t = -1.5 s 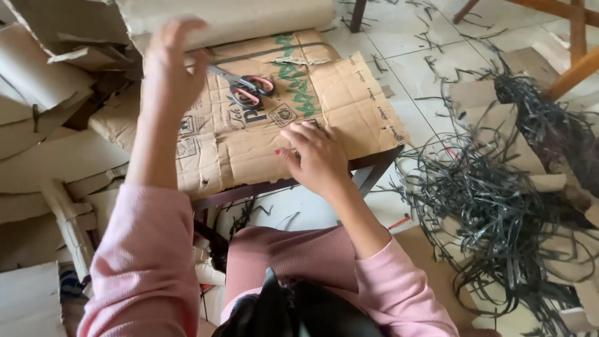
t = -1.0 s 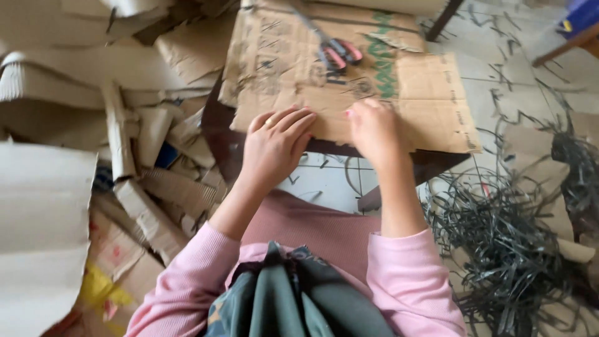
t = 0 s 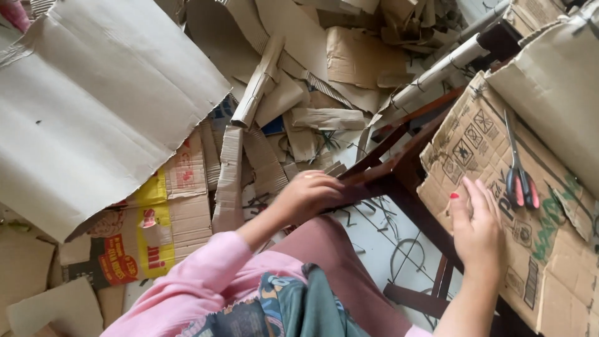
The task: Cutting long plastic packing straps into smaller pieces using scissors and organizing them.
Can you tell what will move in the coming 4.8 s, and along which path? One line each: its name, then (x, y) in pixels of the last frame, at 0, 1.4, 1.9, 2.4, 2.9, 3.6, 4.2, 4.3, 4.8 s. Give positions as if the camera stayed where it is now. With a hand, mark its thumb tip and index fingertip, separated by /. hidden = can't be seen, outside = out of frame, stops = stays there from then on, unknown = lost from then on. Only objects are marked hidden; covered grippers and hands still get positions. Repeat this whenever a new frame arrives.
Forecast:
long black packing strap: hidden hidden hidden hidden (279, 180) (282, 202) (326, 260) (333, 266) (451, 253)
short red strap piece: hidden hidden (269, 194) (269, 194) (285, 200) (273, 329) outside outside hidden
torn corrugated cardboard strip: hidden (307, 175) (265, 133) (290, 103) stops
left hand: (336, 198)/(341, 199) (278, 198)/(277, 195) (239, 158)/(238, 165) (266, 169)/(270, 161) (278, 180)/(272, 180) (280, 211)/(281, 210) (321, 284)/(322, 282) (331, 269)/(334, 267) (311, 225)/(327, 189)
right hand: (459, 195)/(465, 179) (453, 189)/(461, 173) (458, 191)/(464, 176) (458, 193)/(464, 176) (455, 193)/(464, 177) (447, 221)/(458, 216) (313, 300)/(335, 236) (313, 284)/(320, 281) (537, 270)/(504, 274)

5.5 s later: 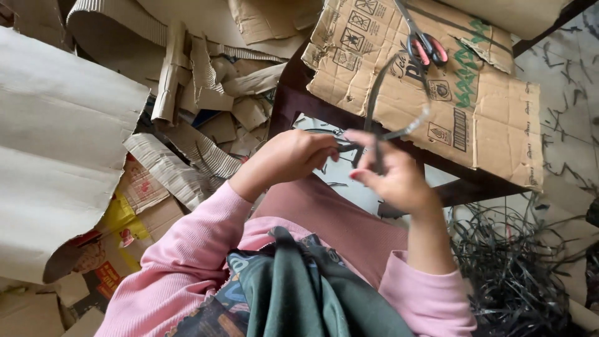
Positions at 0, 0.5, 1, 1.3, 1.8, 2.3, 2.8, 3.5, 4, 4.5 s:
long black packing strap: (373, 117) (435, 142) (520, 115) (474, 99) (460, 74) (463, 60) (439, 71) (462, 98) (448, 101) (458, 106)
left hand: (332, 153)/(328, 157) (378, 141)/(381, 142) (380, 99)/(388, 101) (407, 86)/(406, 80) (403, 136)/(408, 132) (415, 145)/(419, 142) (417, 188)/(397, 197) (449, 217)/(441, 207) (430, 211)/(435, 197) (423, 240)/(429, 221)
right hand: (350, 172)/(350, 134) (415, 142)/(407, 148) (483, 113)/(552, 54) (434, 132)/(442, 105) (397, 207)/(394, 200) (416, 209)/(441, 184) (456, 207)/(432, 208) (423, 210)/(424, 224) (425, 209)/(430, 216) (436, 235)/(431, 233)

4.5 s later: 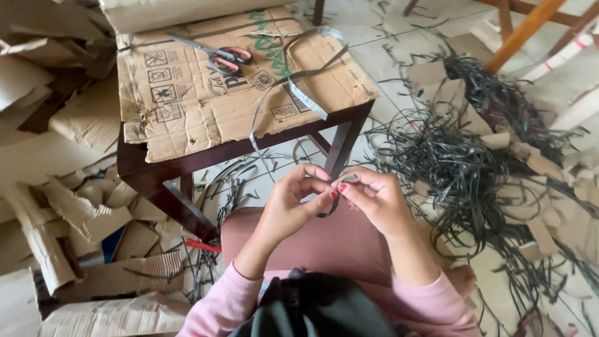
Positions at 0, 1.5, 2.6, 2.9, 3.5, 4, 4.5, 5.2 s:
long black packing strap: (271, 89) (283, 151) (282, 105) (276, 117) (305, 193) (314, 207) (288, 169) (313, 181)
left hand: (333, 197)/(328, 180) (296, 192)/(271, 161) (323, 150)/(315, 138) (309, 160)/(306, 155) (310, 215)/(312, 206) (268, 192)/(277, 193) (274, 180)/(271, 172) (230, 179)/(234, 184)
right hand: (340, 186)/(336, 187) (277, 169)/(285, 165) (322, 152)/(324, 151) (312, 154)/(312, 150) (318, 209)/(320, 195) (337, 187)/(344, 187) (316, 171)/(317, 172) (295, 202)/(302, 187)

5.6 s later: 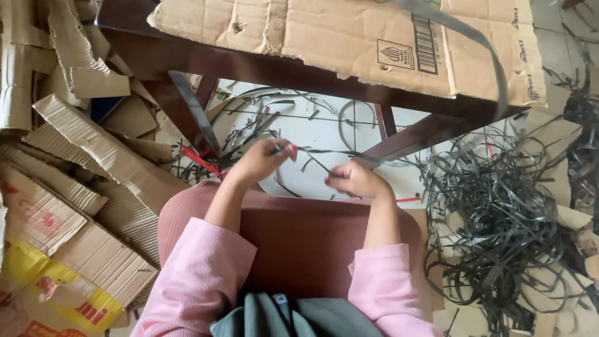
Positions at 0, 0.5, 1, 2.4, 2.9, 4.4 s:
long black packing strap: (323, 161) (325, 184) (323, 182) (319, 177) (324, 196) (312, 164)
left hand: (291, 146)/(298, 156) (275, 148)/(273, 168) (308, 187)/(305, 182) (313, 199)/(298, 169) (301, 181)/(315, 171) (277, 132)/(285, 144)
right hand: (324, 182)/(335, 189) (407, 160)/(395, 175) (380, 165)/(369, 172) (350, 165)/(348, 177) (355, 247)/(373, 232) (322, 178)/(340, 172)

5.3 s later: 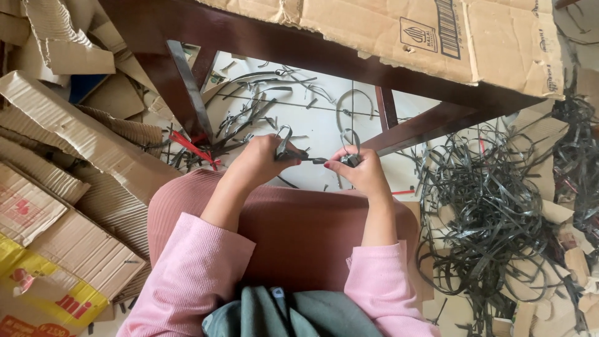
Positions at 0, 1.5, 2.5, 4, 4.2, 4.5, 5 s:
long black packing strap: (318, 160) (323, 156) (332, 157) (337, 158) (338, 158) (347, 156) (340, 158)
left hand: (300, 164)/(298, 157) (321, 166)/(312, 160) (316, 192)/(304, 143) (319, 156)/(321, 154) (319, 155)/(321, 153) (307, 139)/(313, 141) (289, 123)/(296, 123)
right hand: (328, 167)/(333, 163) (326, 158)/(330, 149) (320, 160)/(327, 157) (322, 153)/(326, 152) (321, 152)/(325, 151) (335, 154)/(338, 157) (331, 152)/(334, 150)

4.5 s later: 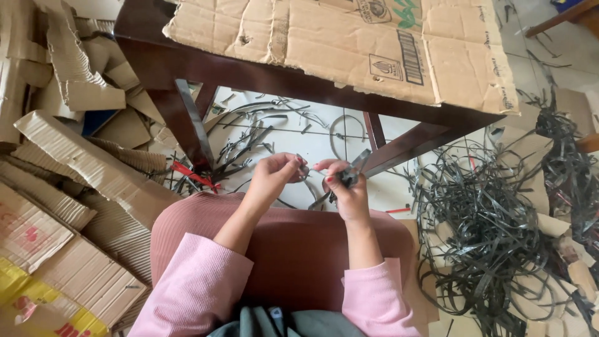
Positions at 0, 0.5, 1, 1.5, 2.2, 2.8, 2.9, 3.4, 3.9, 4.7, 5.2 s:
long black packing strap: (337, 175) (331, 178) (336, 182) (330, 196) (333, 191) (321, 184) (331, 182) (324, 185) (323, 186) (322, 186) (316, 177)
left hand: (299, 161)/(305, 163) (282, 147)/(288, 147) (307, 184)/(311, 180) (297, 160)/(302, 162) (295, 181)/(300, 178) (306, 204)/(309, 172) (298, 200)/(299, 194) (300, 161)/(306, 179) (291, 156)/(298, 172) (288, 154)/(295, 169) (269, 139)/(277, 151)
right hand: (325, 173)/(328, 176) (322, 172)/(325, 170) (357, 159)/(350, 171) (346, 208)/(354, 211) (362, 176)/(365, 183) (325, 183)/(328, 179) (343, 174)/(344, 173) (330, 183)/(329, 173) (331, 184)/(329, 180) (330, 185)/(329, 183) (311, 189)/(318, 180)

